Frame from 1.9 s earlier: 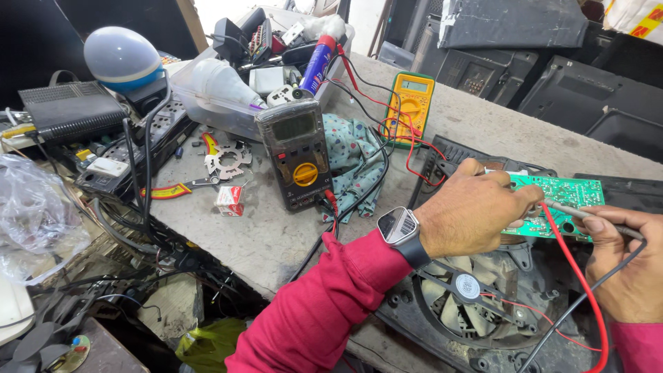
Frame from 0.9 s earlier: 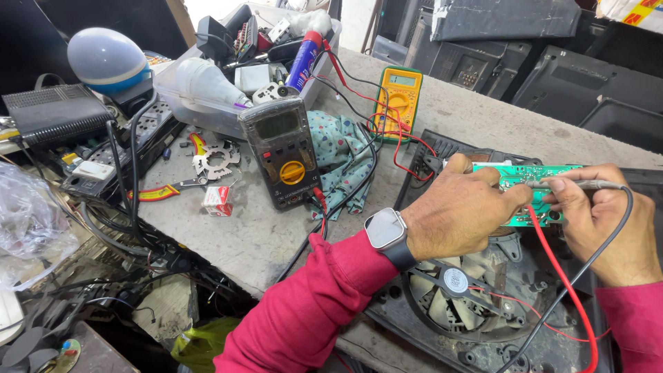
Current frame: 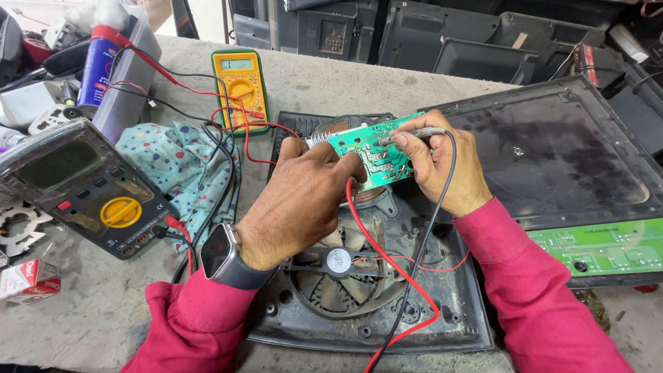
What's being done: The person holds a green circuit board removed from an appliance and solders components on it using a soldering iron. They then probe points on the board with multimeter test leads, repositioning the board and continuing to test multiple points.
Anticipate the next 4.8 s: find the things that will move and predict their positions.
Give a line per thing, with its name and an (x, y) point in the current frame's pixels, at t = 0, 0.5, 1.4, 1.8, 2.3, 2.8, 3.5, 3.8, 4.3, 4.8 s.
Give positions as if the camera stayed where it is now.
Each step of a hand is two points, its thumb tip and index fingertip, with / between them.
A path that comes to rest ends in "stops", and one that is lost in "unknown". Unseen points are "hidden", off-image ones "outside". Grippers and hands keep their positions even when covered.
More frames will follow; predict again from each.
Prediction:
test probe with red lead: (351, 177) (354, 176) (321, 113) (324, 120) (329, 123) (331, 125) (331, 118) (333, 118) (338, 130) (341, 130)
left hand: (329, 202)/(356, 179) (328, 202)/(355, 178) (323, 114)/(324, 103) (330, 125)/(326, 122) (334, 129)/(331, 122) (336, 130)/(334, 123) (341, 131)/(335, 117) (338, 127)/(333, 112) (342, 140)/(343, 129) (346, 143)/(346, 128)

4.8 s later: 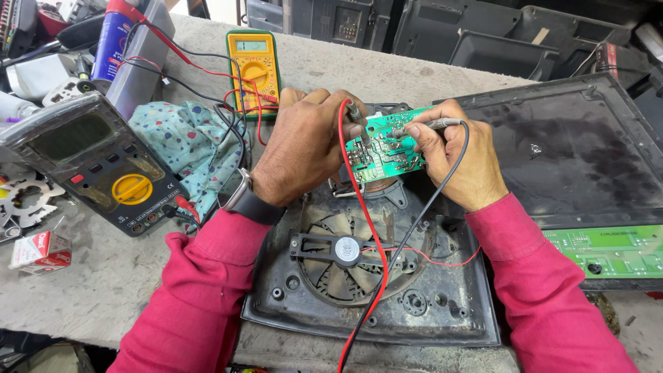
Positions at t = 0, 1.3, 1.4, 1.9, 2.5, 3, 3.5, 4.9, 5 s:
test probe with red lead: (355, 116) (364, 117) (363, 118) (365, 123) (354, 126) (356, 131) (352, 129) (373, 126) (373, 126)
left hand: (360, 129)/(361, 114) (359, 135)/(360, 119) (360, 136)/(361, 119) (363, 141)/(368, 118) (347, 142)/(360, 116) (345, 140)/(359, 119) (351, 144)/(361, 117) (350, 139)/(362, 119) (346, 148)/(362, 124)

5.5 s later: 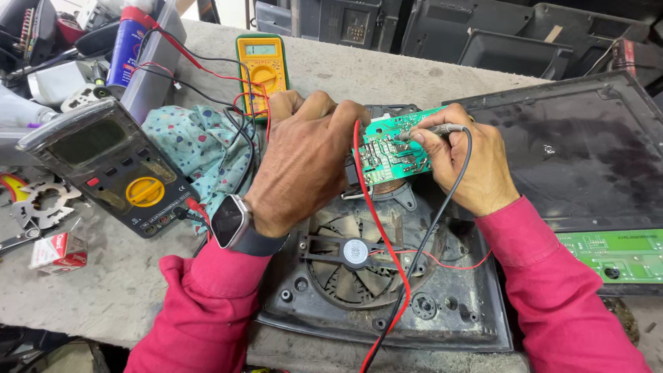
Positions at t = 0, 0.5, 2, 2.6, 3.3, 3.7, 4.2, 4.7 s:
test probe with red lead: (358, 126) (350, 123) (369, 118) (369, 120) (367, 133) (360, 134) (358, 135) (374, 141)
left hand: (345, 147)/(362, 118) (353, 152)/(356, 116) (344, 140)/(358, 114) (344, 145)/(357, 116) (337, 147)/(354, 125) (336, 155)/(362, 124) (342, 153)/(360, 128) (378, 152)/(378, 129)

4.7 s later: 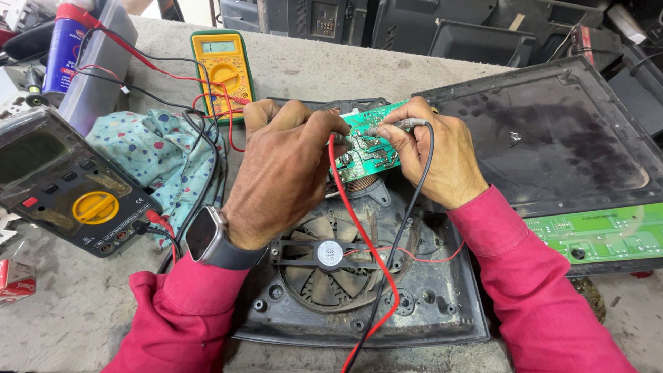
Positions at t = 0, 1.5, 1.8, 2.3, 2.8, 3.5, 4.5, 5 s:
test probe with red lead: (340, 139) (340, 142) (341, 142) (332, 131) (334, 130) (334, 132) (333, 132) (338, 123)
left hand: (345, 149)/(342, 127) (343, 152)/(340, 135) (347, 153)/(343, 134) (349, 155)/(333, 122) (347, 155)/(338, 125) (345, 152)/(338, 124) (358, 169)/(333, 125) (336, 141)/(339, 115)

